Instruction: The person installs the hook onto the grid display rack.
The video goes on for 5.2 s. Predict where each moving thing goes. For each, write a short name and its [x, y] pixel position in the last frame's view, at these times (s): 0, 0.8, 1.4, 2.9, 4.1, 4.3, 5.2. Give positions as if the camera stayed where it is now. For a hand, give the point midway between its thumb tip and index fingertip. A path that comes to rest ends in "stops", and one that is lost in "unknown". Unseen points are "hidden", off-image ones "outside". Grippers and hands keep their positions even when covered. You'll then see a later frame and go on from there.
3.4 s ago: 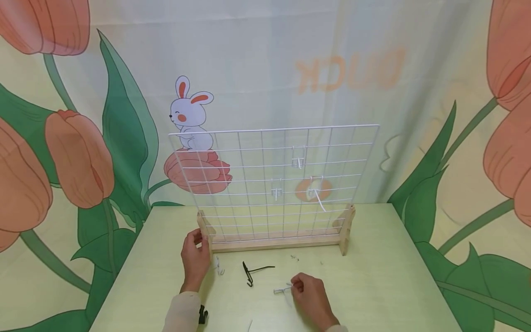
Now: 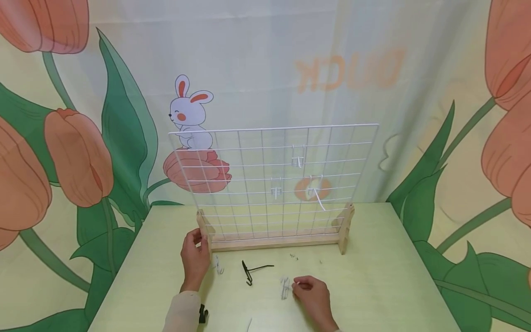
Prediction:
small white metal hook: [285, 287] [286, 276] [276, 248] [253, 194] [251, 173] [251, 173] [252, 181]
right hand: [291, 273] [290, 262] [280, 243] [258, 195] [251, 177] [251, 177] [250, 185]

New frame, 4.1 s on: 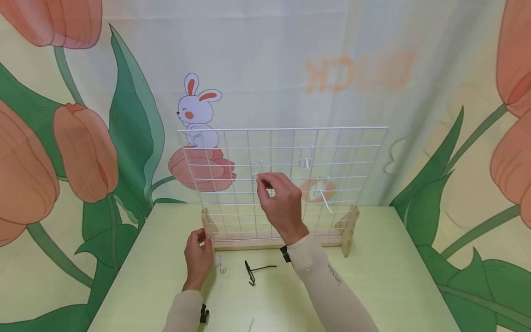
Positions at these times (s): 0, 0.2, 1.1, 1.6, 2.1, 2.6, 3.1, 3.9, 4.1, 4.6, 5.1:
right hand: [259, 177] [259, 177] [257, 184] [261, 190] [269, 211] [273, 235] [269, 253] [260, 258] [259, 259] stops

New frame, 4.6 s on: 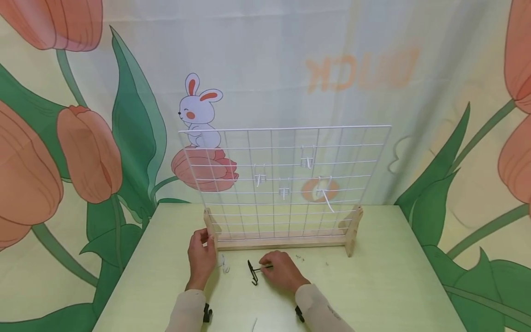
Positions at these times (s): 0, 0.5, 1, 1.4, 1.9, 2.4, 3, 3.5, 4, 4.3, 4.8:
black metal hook: [254, 270] [254, 271] [254, 271] [255, 270] [257, 268] [255, 261] [254, 249] [254, 239] [267, 226] [278, 221] [294, 215]
right hand: [261, 259] [263, 262] [263, 263] [264, 262] [265, 261] [265, 255] [262, 244] [260, 233] [274, 224] [284, 219] [299, 215]

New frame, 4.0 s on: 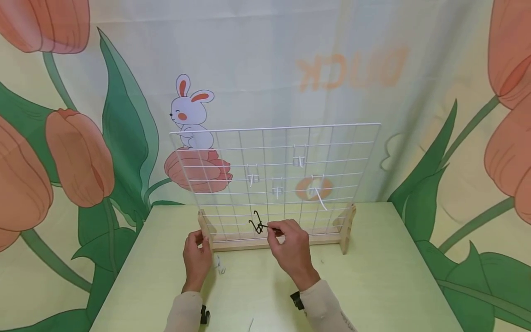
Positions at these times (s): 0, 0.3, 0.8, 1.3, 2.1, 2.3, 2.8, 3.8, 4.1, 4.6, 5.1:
black metal hook: [261, 226] [271, 220] [286, 214] [295, 212] [297, 211] [297, 211] [295, 213] stops
right hand: [268, 223] [278, 218] [293, 214] [300, 212] [300, 211] [300, 211] [296, 215] [295, 219] [294, 222] [292, 235] [278, 256]

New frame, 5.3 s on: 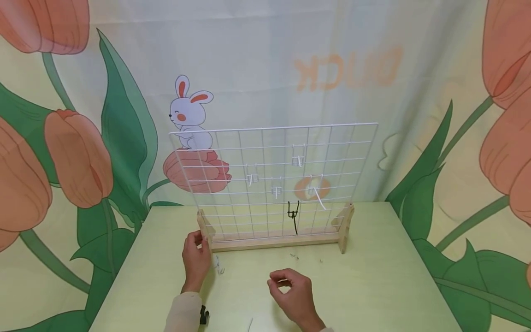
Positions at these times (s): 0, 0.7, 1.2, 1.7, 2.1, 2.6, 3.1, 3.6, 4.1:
right hand: [268, 270] [250, 311] [245, 323] [246, 322] [249, 319] [252, 314] [256, 307] [259, 301] [260, 303]

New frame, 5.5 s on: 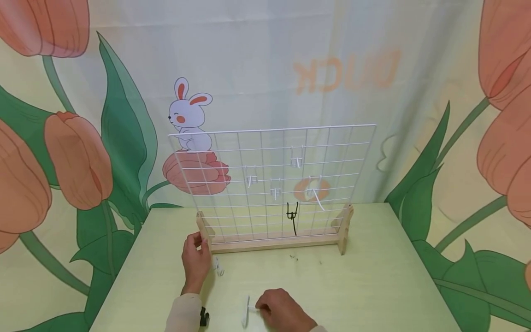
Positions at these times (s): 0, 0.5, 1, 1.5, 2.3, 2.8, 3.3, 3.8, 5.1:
long white metal hook: [250, 310] [249, 299] [246, 284] [247, 263] [246, 244] [241, 231] [236, 218] [233, 209] [236, 205]
right hand: [259, 297] [257, 290] [256, 276] [258, 258] [256, 239] [253, 226] [247, 215] [241, 207] [243, 204]

